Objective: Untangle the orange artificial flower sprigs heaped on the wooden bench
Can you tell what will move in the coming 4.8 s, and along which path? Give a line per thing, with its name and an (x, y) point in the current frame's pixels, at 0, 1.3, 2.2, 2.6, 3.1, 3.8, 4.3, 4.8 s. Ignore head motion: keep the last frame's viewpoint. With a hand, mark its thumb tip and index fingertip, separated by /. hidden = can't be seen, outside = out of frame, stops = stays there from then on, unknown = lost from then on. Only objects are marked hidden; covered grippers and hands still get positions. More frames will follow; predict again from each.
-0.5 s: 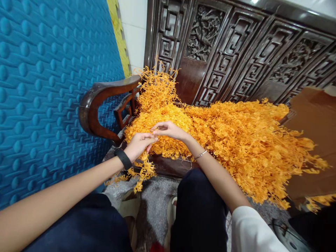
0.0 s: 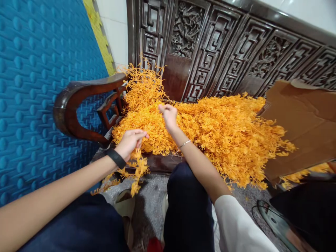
orange artificial flower sprig: (136, 167) (138, 160) (150, 153) (141, 155) (141, 154) (145, 155) (154, 167) (143, 159)
left hand: (149, 133)/(149, 137) (139, 126)/(138, 127) (141, 137)/(141, 137) (142, 136)/(142, 135) (138, 135)/(133, 140) (144, 132)/(136, 137) (152, 149)/(143, 156) (144, 130)/(144, 137)
right hand: (160, 105)/(161, 111) (141, 141)/(143, 137) (148, 118)/(156, 122) (151, 113)/(156, 118) (140, 115)/(147, 119) (146, 116)/(151, 118) (169, 102)/(171, 105) (155, 111)/(155, 105)

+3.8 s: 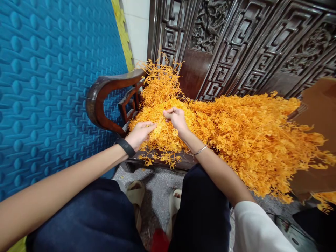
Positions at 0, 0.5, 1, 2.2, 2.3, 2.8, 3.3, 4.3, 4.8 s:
orange artificial flower sprig: (160, 148) (169, 161) (158, 152) (156, 151) (157, 150) (161, 150) (150, 157) (148, 156) (151, 154)
left hand: (161, 126)/(153, 131) (169, 143)/(159, 149) (161, 124)/(160, 131) (170, 121)/(164, 125) (171, 119)/(163, 123) (172, 115)/(164, 123) (164, 125)/(161, 128) (167, 127)/(166, 130) (168, 123)/(166, 128)
right hand: (162, 111)/(168, 113) (186, 99)/(187, 102) (171, 107)/(171, 101) (170, 108)/(173, 110) (169, 106)/(171, 108) (172, 104)/(174, 104) (173, 106)/(173, 101) (164, 123)/(168, 120) (165, 116)/(170, 117)

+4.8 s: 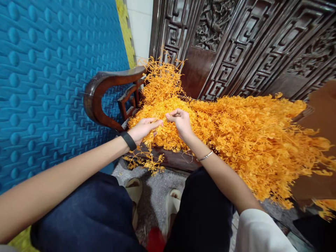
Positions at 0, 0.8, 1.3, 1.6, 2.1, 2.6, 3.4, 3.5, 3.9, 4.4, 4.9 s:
orange artificial flower sprig: (148, 153) (143, 155) (146, 152) (149, 152) (154, 146) (145, 152) (146, 147) (146, 147) (145, 146) (139, 144) (135, 149)
left hand: (166, 121)/(164, 126) (154, 122)/(155, 127) (154, 118)/(155, 118) (157, 118)/(156, 121) (156, 114)/(157, 118) (151, 115)/(156, 116) (148, 111)/(154, 111) (148, 111)/(154, 111) (147, 111)/(152, 111) (140, 110)/(143, 110) (156, 125)/(157, 126)
right hand: (164, 114)/(169, 116) (171, 105)/(168, 108) (161, 120)/(166, 125) (162, 111)/(167, 120) (187, 99)/(186, 100) (171, 114)/(169, 106) (171, 116)/(164, 110) (172, 116)/(165, 111) (153, 119)/(157, 119) (145, 129)/(156, 130) (172, 108)/(172, 102)

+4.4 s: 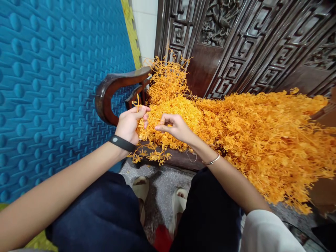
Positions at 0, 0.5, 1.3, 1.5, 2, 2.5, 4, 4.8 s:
orange artificial flower sprig: (147, 143) (143, 147) (153, 151) (147, 143) (144, 146) (148, 149) (142, 139) (143, 139)
left hand: (147, 109)/(151, 110) (163, 124)/(164, 125) (168, 140)/(168, 134) (168, 138)/(164, 138) (169, 126)/(157, 135) (166, 150)/(159, 147) (155, 128)/(150, 133) (153, 127)/(149, 132)
right hand: (152, 128)/(162, 129) (178, 107)/(178, 101) (180, 119)/(184, 120) (177, 129)/(176, 126) (182, 112)/(184, 113) (203, 101)/(207, 101) (173, 118)/(175, 120) (165, 125)/(172, 127)

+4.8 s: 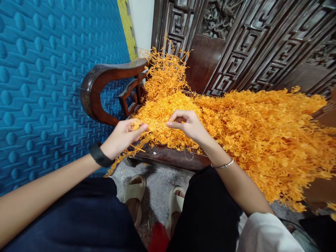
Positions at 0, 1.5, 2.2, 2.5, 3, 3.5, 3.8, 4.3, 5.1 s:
orange artificial flower sprig: (138, 140) (138, 142) (135, 144) (135, 145) (126, 144) (137, 144) (138, 141) (132, 140) (133, 139)
left hand: (150, 127)/(145, 132) (156, 128)/(144, 135) (154, 128)/(151, 134) (152, 129)/(147, 137) (140, 130)/(135, 136) (149, 137)/(149, 138) (150, 134)/(147, 138) (148, 130)/(143, 136) (149, 127)/(147, 132)
right hand: (163, 124)/(170, 126) (157, 133)/(157, 131) (161, 131)/(164, 130) (164, 128)/(169, 129) (184, 114)/(186, 116) (176, 108)/(177, 101) (149, 147)/(151, 139) (169, 116)/(171, 116) (180, 104)/(180, 91)

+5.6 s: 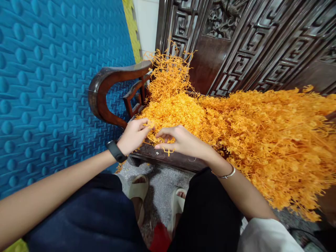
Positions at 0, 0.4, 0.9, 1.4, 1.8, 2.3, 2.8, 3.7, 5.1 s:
orange artificial flower sprig: (147, 137) (139, 138) (137, 139) (141, 139) (134, 138) (124, 142) (136, 140) (155, 142) (147, 143)
left hand: (156, 126)/(151, 132) (153, 128)/(146, 132) (149, 127)/(147, 132) (150, 129)/(148, 134) (146, 129)/(143, 134) (141, 126)/(137, 132) (153, 128)/(151, 133) (156, 133)/(154, 137) (161, 127)/(159, 137)
right hand: (155, 148)/(155, 142) (166, 127)/(171, 123) (164, 130)/(159, 125) (156, 143)/(160, 138) (168, 120)/(177, 120) (201, 102)/(205, 105) (179, 110)/(181, 97) (155, 135)/(157, 132) (158, 123)/(166, 121)

